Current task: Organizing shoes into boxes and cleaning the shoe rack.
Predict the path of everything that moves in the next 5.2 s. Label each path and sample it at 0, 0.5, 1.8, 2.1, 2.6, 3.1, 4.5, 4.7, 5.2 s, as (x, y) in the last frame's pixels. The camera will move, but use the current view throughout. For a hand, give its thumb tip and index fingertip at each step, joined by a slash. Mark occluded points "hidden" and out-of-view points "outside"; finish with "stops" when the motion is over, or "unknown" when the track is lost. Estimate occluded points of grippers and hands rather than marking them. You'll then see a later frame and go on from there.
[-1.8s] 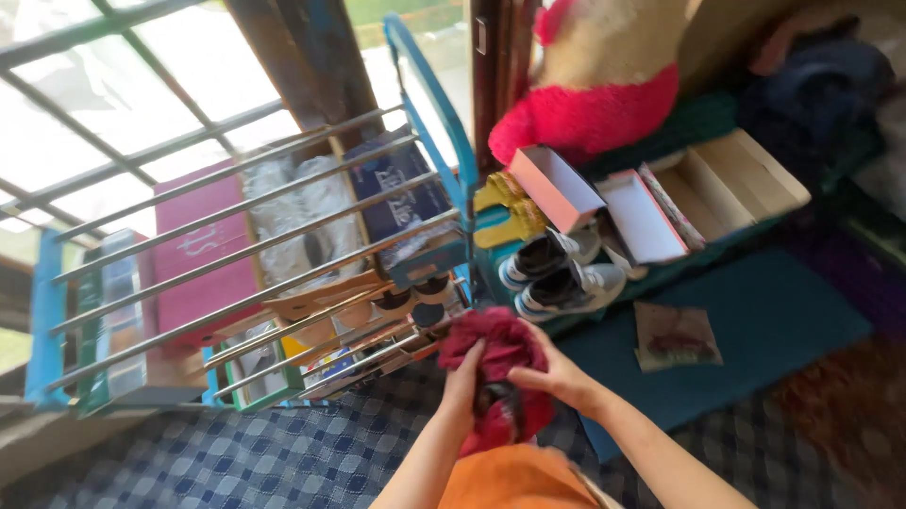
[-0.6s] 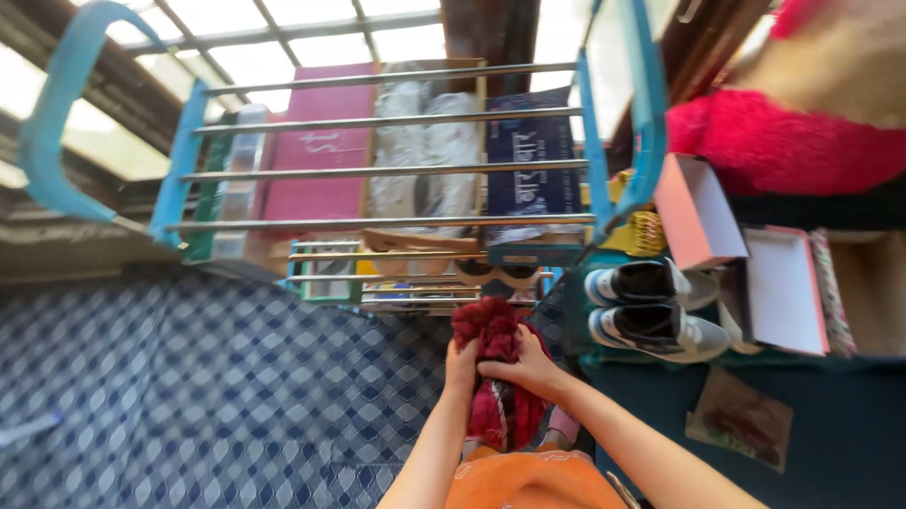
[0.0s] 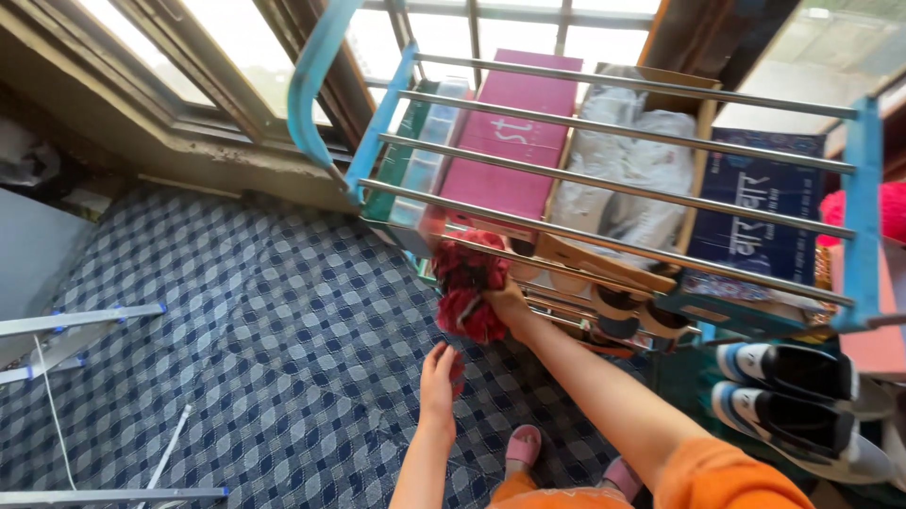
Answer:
dark red cloth bundle: (467, 287) (467, 261) (505, 261) stops
pink shoebox base: (875, 304) (875, 304) (875, 304) (882, 313) outside (825, 374) (834, 388) (849, 379) (838, 393)
mustard yellow sandal: (808, 311) (808, 311) (808, 311) (808, 311) (808, 311) (808, 311) outside outside (874, 392)
left hand: (448, 349)/(448, 341) (452, 380)/(462, 379) (729, 390)/(729, 398) (732, 384)/(734, 393) (836, 344)/(826, 349) (794, 334)/(812, 355) (783, 345)/(822, 360) (804, 341)/(852, 356) (808, 361)/(858, 375)
right hand: (482, 292)/(482, 274) (495, 261)/(497, 256) (833, 345)/(832, 339) (862, 347)/(885, 342) outside outside outside outside outside

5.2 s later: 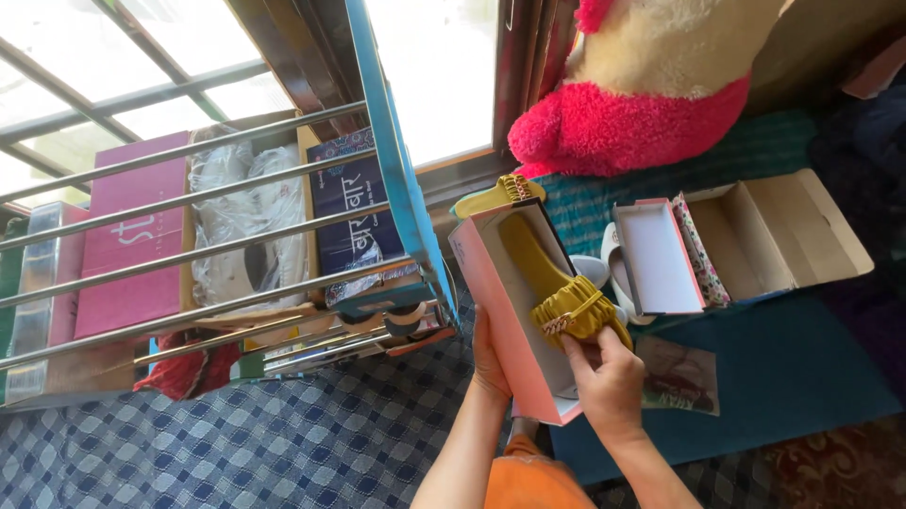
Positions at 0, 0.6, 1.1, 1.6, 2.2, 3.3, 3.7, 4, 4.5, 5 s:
pink shoebox base: (521, 311) (515, 320) (516, 302) (522, 313) (524, 304) (533, 326) (540, 330) (549, 329) (553, 326) (567, 289)
mustard yellow sandal: (561, 287) (559, 326) stops
mustard yellow sandal: (500, 197) (500, 197) (500, 197) (499, 185) (535, 169) (600, 281) (612, 301) (587, 255) (623, 288) (549, 264)
left hand: (475, 306)/(524, 290) (463, 313)/(501, 306) (464, 308)/(506, 300) (478, 339)/(501, 338) (478, 320)/(508, 326) (489, 296)/(548, 289) (483, 306)/(539, 296) (491, 311)/(533, 303) (503, 306)/(542, 301) (511, 279)/(551, 271)
right hand: (565, 337)/(576, 330) (621, 290)/(616, 290) (541, 203)/(543, 193) (528, 206)/(504, 190) (542, 209)/(550, 197) (581, 286)/(588, 265) (614, 338)/(615, 324) (656, 326)/(649, 294) (648, 289)/(620, 268) (557, 360)/(570, 294)

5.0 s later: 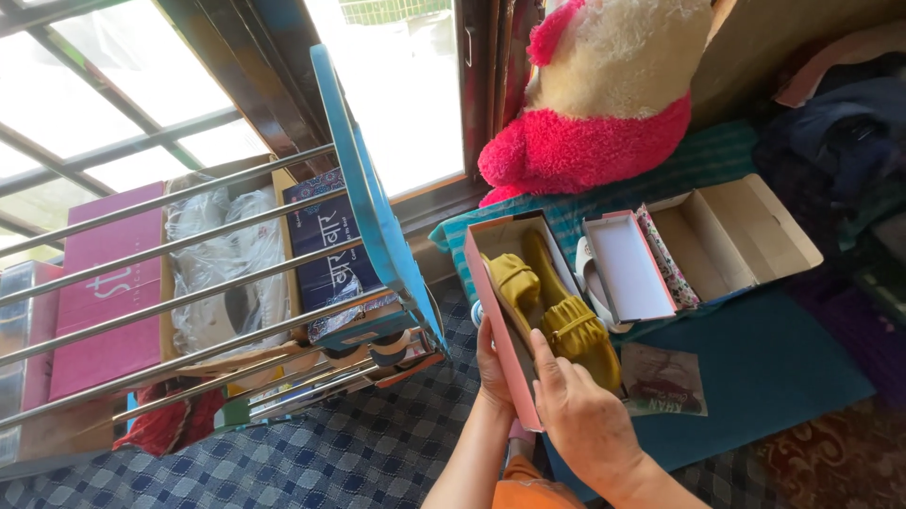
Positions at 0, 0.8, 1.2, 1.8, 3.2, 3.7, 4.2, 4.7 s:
pink shoebox base: (538, 318) (522, 288) (534, 278) (532, 257) (515, 286) (493, 275) (502, 284) (523, 329)
pink and black shoebox lid: (628, 266) (628, 266) (628, 266) (628, 266) (642, 191) (558, 262) (571, 296) (599, 327)
mustard yellow sandal: (512, 304) (493, 307) (493, 307) (493, 307) (493, 307) hidden hidden hidden
left hand: (485, 312)/(522, 301) (460, 292)/(511, 274) (477, 276)/(514, 268) (508, 286)/(498, 250) (505, 319)/(481, 288) (530, 307)/(494, 271) (531, 313)/(506, 273) (507, 327)/(547, 319)
right hand: (534, 390)/(538, 326) (592, 331)/(612, 274) (590, 351)/(576, 301) (668, 284)/(618, 273) (721, 287)/(701, 256) (640, 342)/(618, 325) (623, 344)/(614, 297) (638, 325)/(610, 325)

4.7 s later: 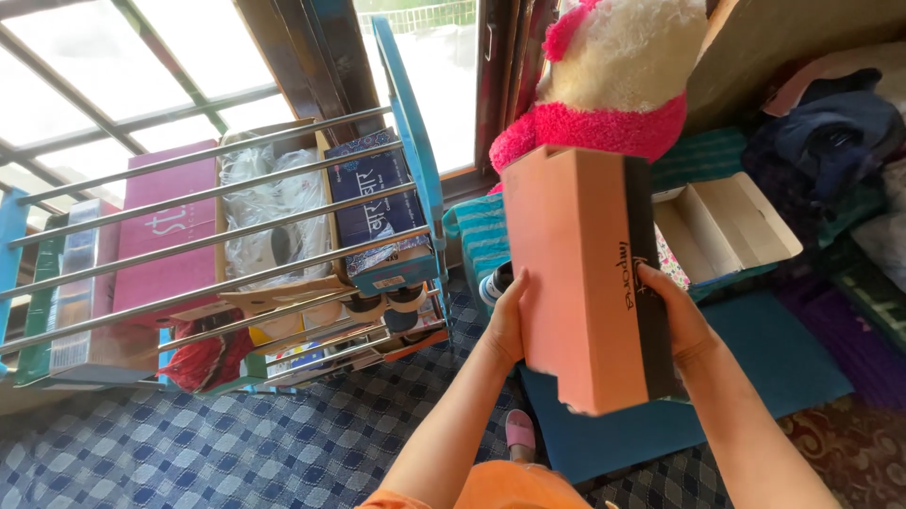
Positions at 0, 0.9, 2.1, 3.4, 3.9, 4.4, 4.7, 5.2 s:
pink shoebox base: (538, 276) (540, 295) (542, 300) (265, 384) (136, 239) (134, 196) stops
pink and black shoebox lid: (606, 279) (601, 280) (600, 271) (298, 315) (173, 199) (56, 107) (5, 135) outside
mustard yellow sandal: (584, 208) (584, 208) (584, 208) (584, 208) (584, 208) (584, 208) (240, 183) (202, 156)
left hand: (525, 270)/(559, 270) (518, 285)/(557, 280) (514, 272)/(561, 263) (210, 342)/(215, 293) (96, 192)/(146, 173) (9, 110)/(18, 90) outside outside
right hand: (643, 269)/(617, 272) (589, 295)/(624, 218) (602, 289)/(616, 219) (318, 267)/(317, 296) (187, 158)/(200, 182) (163, 39)/(192, 63) (214, 201)/(270, 192) (218, 166)/(255, 166)

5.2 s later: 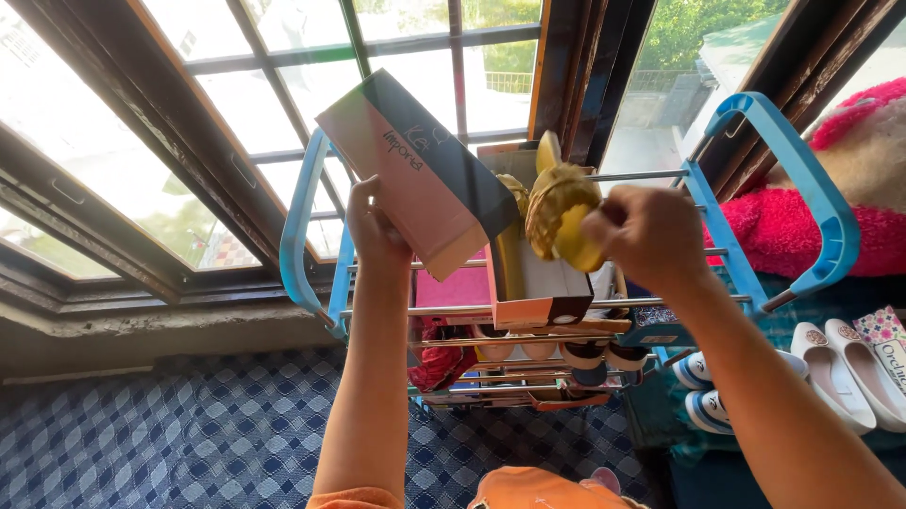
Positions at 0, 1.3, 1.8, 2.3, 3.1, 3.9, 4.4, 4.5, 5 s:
pink and black shoebox lid: (416, 173) (428, 222) (430, 223) (429, 222) (425, 222) (553, 213) (548, 223) (549, 227) (547, 241)
mustard yellow sandal: (563, 206) (643, 237) (643, 237) (621, 235) (541, 228) hidden hidden hidden hidden
mustard yellow sandal: (510, 238) (516, 235) (527, 230) (517, 210) (517, 210) hidden hidden hidden hidden
left hand: (373, 182)/(394, 168) (380, 225)/(405, 216) (382, 224)/(409, 216) (383, 224)/(408, 214) (377, 224)/(403, 218) (512, 208)/(501, 188) (514, 204)/(471, 192) (507, 197)/(461, 178) (516, 203)/(466, 180)
right hand: (591, 221)/(609, 225) (531, 210)/(496, 170) (530, 202)/(525, 157) (636, 268)/(619, 215) (572, 269)/(542, 219) (593, 227)/(593, 170) (579, 190)/(568, 172) (571, 189)/(562, 172) (570, 206)/(561, 188)

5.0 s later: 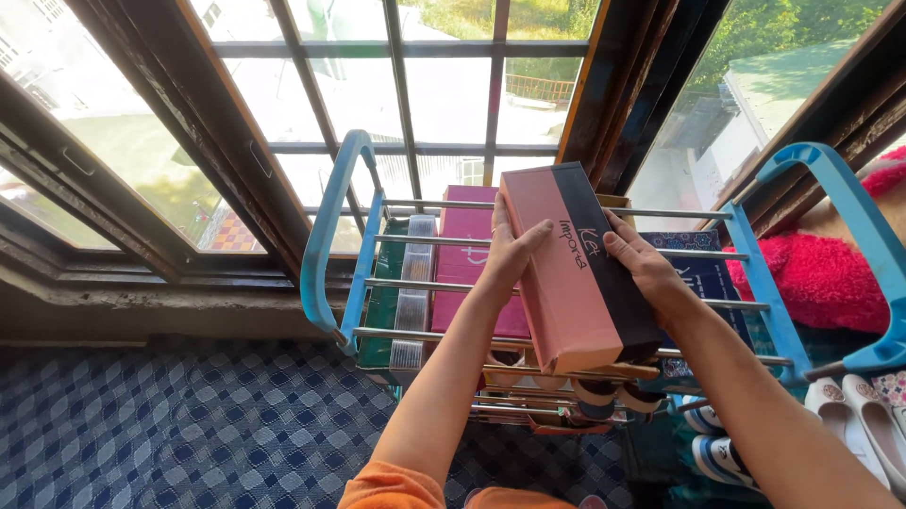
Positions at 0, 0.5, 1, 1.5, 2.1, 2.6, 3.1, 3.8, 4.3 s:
pink shoebox base: (572, 280) (538, 263) (417, 257) (407, 263) (404, 256) (406, 251) (389, 256) stops
pink and black shoebox lid: (576, 264) (540, 244) (418, 234) (407, 240) (407, 234) (408, 230) (394, 237) stops
left hand: (550, 224)/(497, 192) (513, 219)/(471, 191) (428, 256)/(397, 229) (444, 286)/(409, 232) (444, 293)/(422, 234) (447, 294)/(426, 226) (531, 287)/(517, 241) (745, 393)/(739, 368) (893, 486)/(875, 466)
right hand: (608, 233)/(598, 212) (564, 228)/(544, 239) (440, 215)/(448, 203) (439, 209)/(441, 213) (436, 348)/(451, 265) (439, 339)/(456, 260) (533, 290)/(559, 237) (768, 420)/(750, 374) (863, 486)/(840, 465)

